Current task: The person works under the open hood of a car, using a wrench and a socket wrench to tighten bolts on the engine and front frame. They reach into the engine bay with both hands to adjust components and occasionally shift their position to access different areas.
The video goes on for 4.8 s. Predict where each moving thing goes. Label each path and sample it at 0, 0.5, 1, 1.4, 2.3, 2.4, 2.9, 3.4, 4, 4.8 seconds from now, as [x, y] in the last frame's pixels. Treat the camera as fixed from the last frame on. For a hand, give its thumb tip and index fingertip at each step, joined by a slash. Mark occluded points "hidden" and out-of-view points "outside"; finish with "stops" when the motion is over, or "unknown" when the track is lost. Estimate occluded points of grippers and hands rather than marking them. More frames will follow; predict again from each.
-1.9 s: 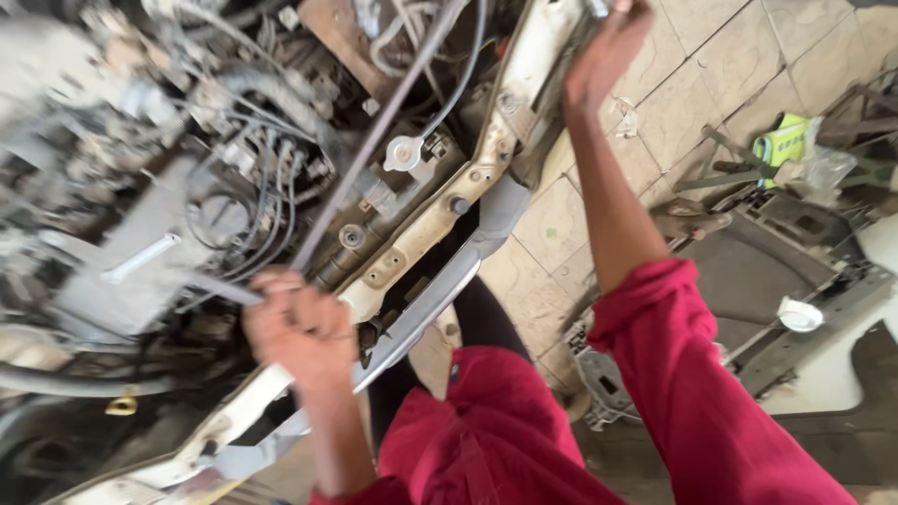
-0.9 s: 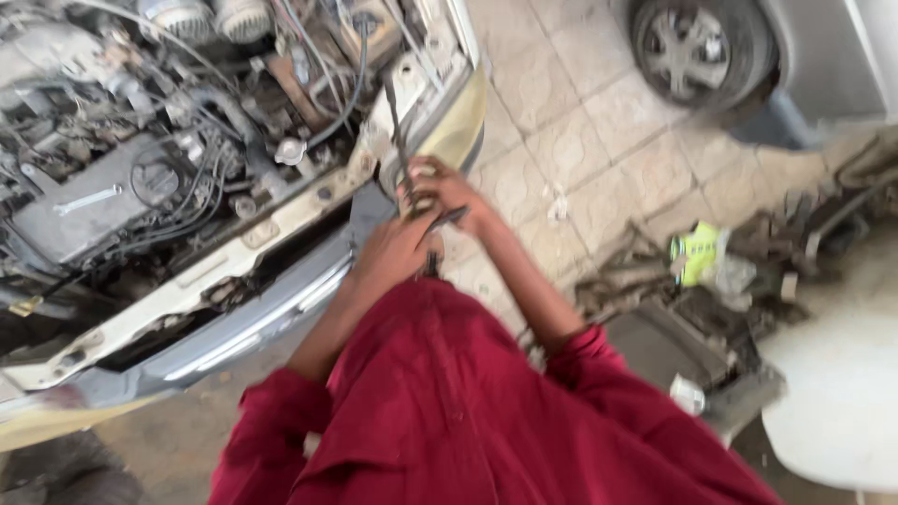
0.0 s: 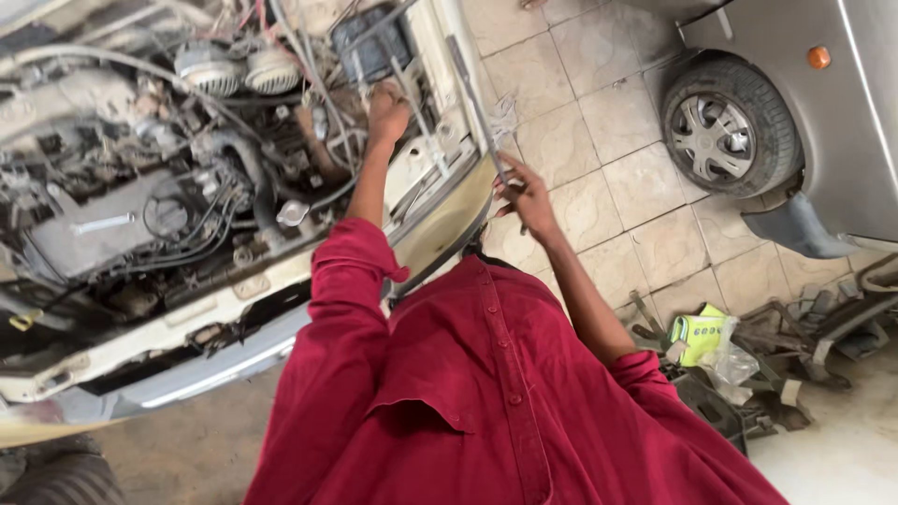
dark steel T-handle socket wrench: [480, 119] [496, 101] [494, 99] [469, 102] [437, 56] [434, 50] [432, 43] [434, 51] [431, 47] [428, 44]
chrome socket wrench with black T-handle: [411, 101] [400, 98] [374, 112] [360, 130] [336, 154] [336, 154] [348, 148] [364, 146] [386, 145] [375, 148]
left hand: [408, 93]/[376, 69] [407, 97]/[394, 98] [372, 87]/[377, 94] [345, 88]/[360, 105] [346, 149]/[347, 161] [344, 154]/[347, 165] [357, 152]/[356, 167] [370, 149]/[370, 165] [392, 147]/[391, 161] [381, 151]/[381, 161]
right hand: [496, 187]/[497, 149] [509, 170]/[505, 137] [506, 167]/[505, 133] [482, 156]/[482, 120] [426, 131]/[439, 61] [426, 134]/[441, 66] [443, 142]/[441, 92] [476, 150]/[484, 121] [470, 139]/[470, 129] [462, 149]/[474, 110]

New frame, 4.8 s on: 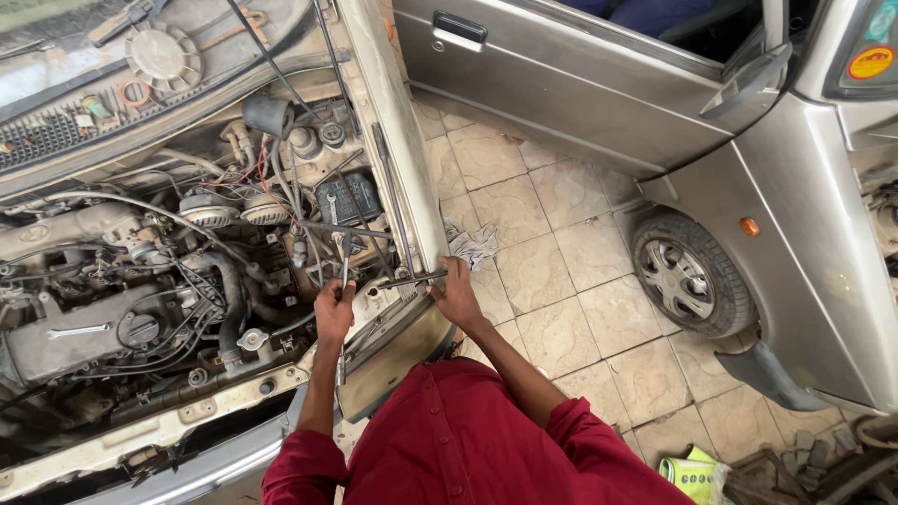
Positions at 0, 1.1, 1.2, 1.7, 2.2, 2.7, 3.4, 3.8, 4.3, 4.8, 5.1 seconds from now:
chrome socket wrench with black T-handle: [344, 283] [313, 304] [302, 307] [312, 338] [348, 394] [417, 375] [457, 351] [446, 366] [456, 367] [471, 366] [471, 364]
left hand: [352, 283]/[352, 291] [320, 293]/[320, 305] [310, 297]/[312, 307] [319, 344]/[316, 341] [339, 409]/[337, 398] [376, 392]/[366, 388] [379, 356]/[387, 350] [367, 384]/[374, 377] [377, 378]/[386, 373] [397, 374]/[406, 371] [398, 374]/[405, 370]
right hand: [426, 286]/[439, 254] [448, 263]/[473, 254] [445, 267]/[473, 257] [383, 288]/[378, 281] [385, 342]/[367, 356] [464, 333]/[455, 332] [521, 325]/[506, 325] [506, 331]/[492, 332] [518, 340]/[507, 337] [536, 343]/[523, 341] [535, 340]/[522, 339]

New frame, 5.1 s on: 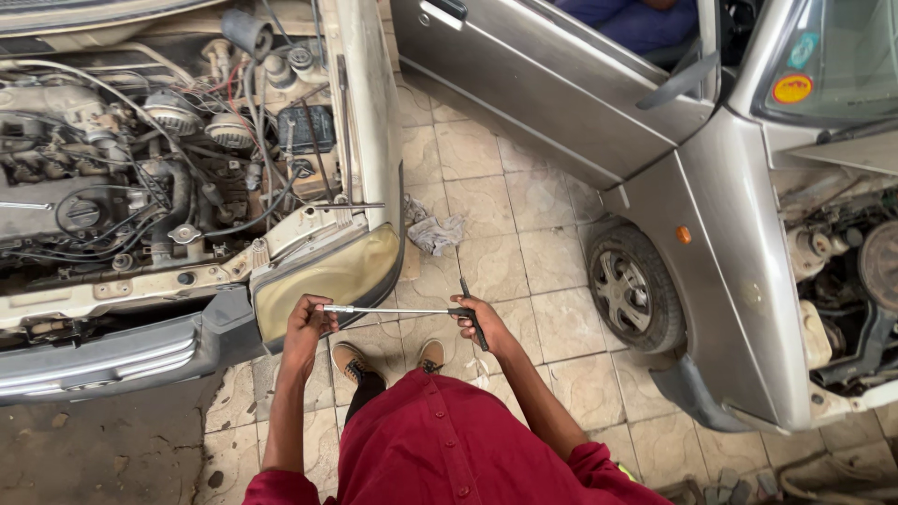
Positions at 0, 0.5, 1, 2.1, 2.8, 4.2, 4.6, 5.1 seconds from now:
chrome socket wrench with black T-handle: [394, 310] [383, 302] [377, 306] [332, 281] [379, 235] [378, 232] [379, 247] [365, 262]
left hand: [321, 306]/[330, 303] [302, 302]/[313, 299] [300, 312]/[310, 307] [257, 273]/[258, 279] [312, 236]/[313, 241] [311, 237]/[312, 241] [311, 250]/[314, 254] [300, 270]/[301, 271]
right hand: [458, 298]/[448, 297] [444, 286]/[434, 287] [439, 280]/[432, 276] [397, 263]/[390, 259] [439, 208]/[430, 207] [438, 200]/[428, 199] [437, 222]/[430, 219] [425, 232]/[417, 230]

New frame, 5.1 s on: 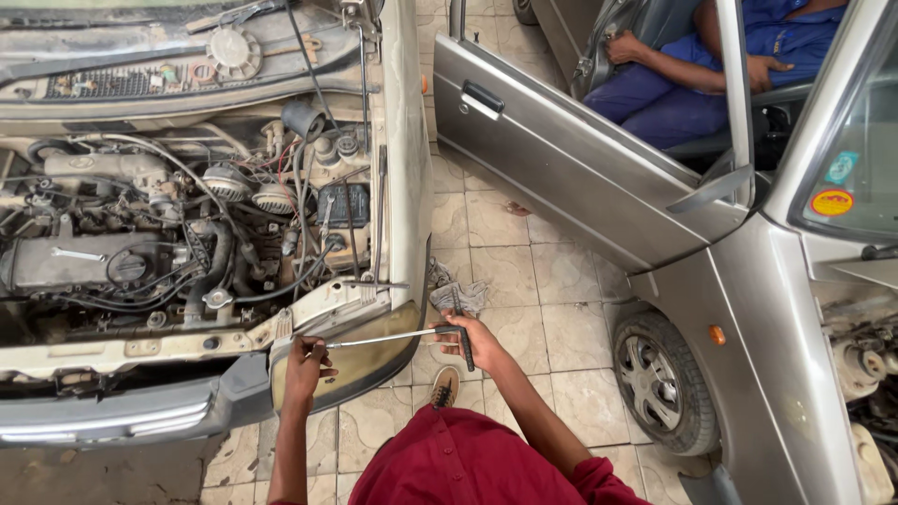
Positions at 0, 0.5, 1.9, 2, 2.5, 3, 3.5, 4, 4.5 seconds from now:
chrome socket wrench with black T-handle: [386, 338] [360, 400] [184, 304] [178, 299] [156, 301] [144, 317] [132, 327] [173, 318] [187, 317]
left hand: [322, 340]/[323, 340] [290, 427]/[285, 408] outside outside outside/[0, 468] [15, 404]/[24, 396] [46, 409]/[36, 374] [53, 419]/[52, 377] [60, 416]/[52, 376]
right hand: [447, 314]/[440, 311] [414, 381]/[411, 368] [222, 307]/[216, 306] [207, 296]/[200, 296] [146, 289]/[148, 293] [148, 319]/[148, 316] [135, 323]/[138, 321] [183, 322]/[184, 316] [197, 321]/[195, 314]

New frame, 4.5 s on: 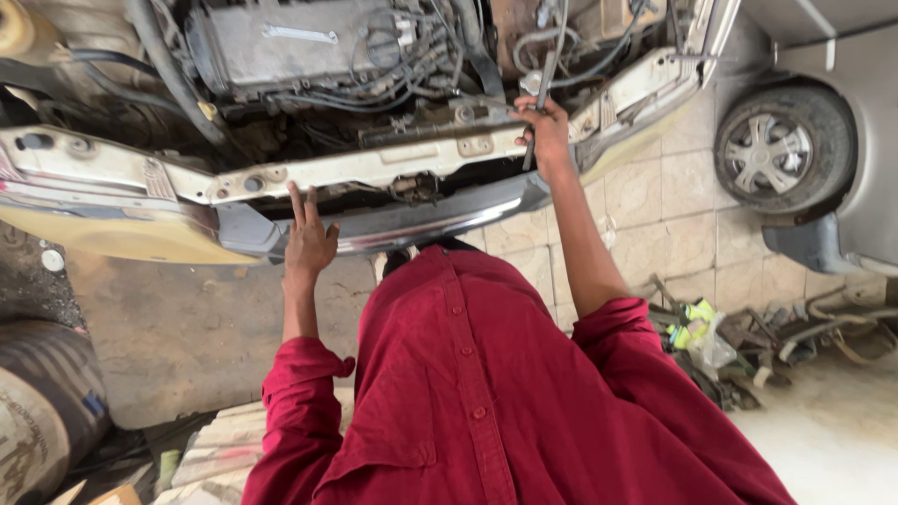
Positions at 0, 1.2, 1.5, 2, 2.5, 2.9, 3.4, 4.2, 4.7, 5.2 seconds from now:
chrome socket wrench with black T-handle: [502, 102] [471, 82] [465, 76] [459, 86] [497, 102] [543, 109] [624, 34] [623, 68] [678, 77] [673, 75]
left hand: [338, 225]/[308, 186] [334, 228]/[305, 189] [345, 217]/[306, 187] [326, 221]/[301, 185] [323, 214]/[294, 176] [327, 211]/[309, 189] [416, 148]/[378, 119] [481, 102]/[453, 75] [484, 127]/[459, 103] [485, 131]/[461, 111]
right hand: [520, 105]/[514, 97] [476, 100]/[473, 97] [459, 91]/[454, 84] [455, 92]/[447, 83] [504, 132]/[498, 124] [549, 143]/[551, 129] [623, 35]/[627, 38] [660, 84]/[626, 80] [704, 74]/[684, 70] [699, 94]/[680, 82]

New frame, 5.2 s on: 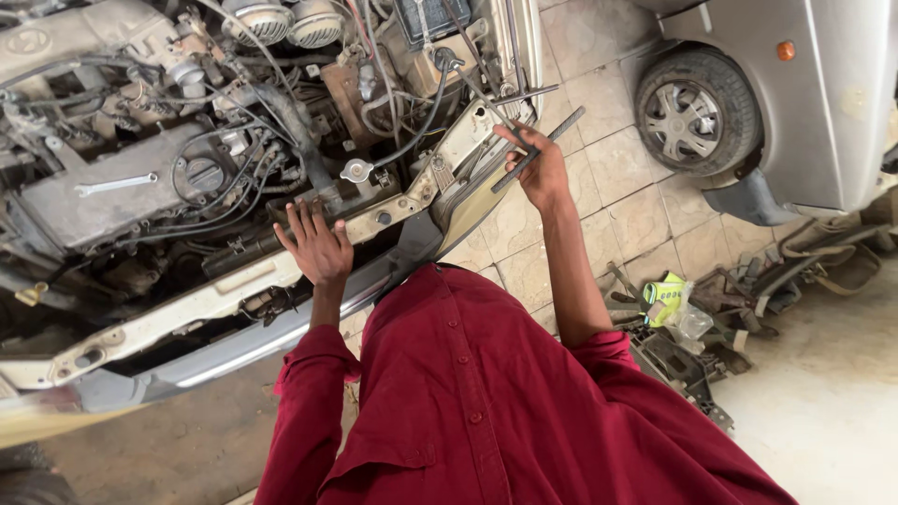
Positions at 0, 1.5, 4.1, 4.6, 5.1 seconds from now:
chrome socket wrench with black T-handle: [500, 119] outside hidden hidden hidden
left hand: [336, 217]/[313, 201] [354, 194]/[318, 184] unknown
right hand: [526, 133]/[512, 121] [597, 19]/[575, 2] unknown

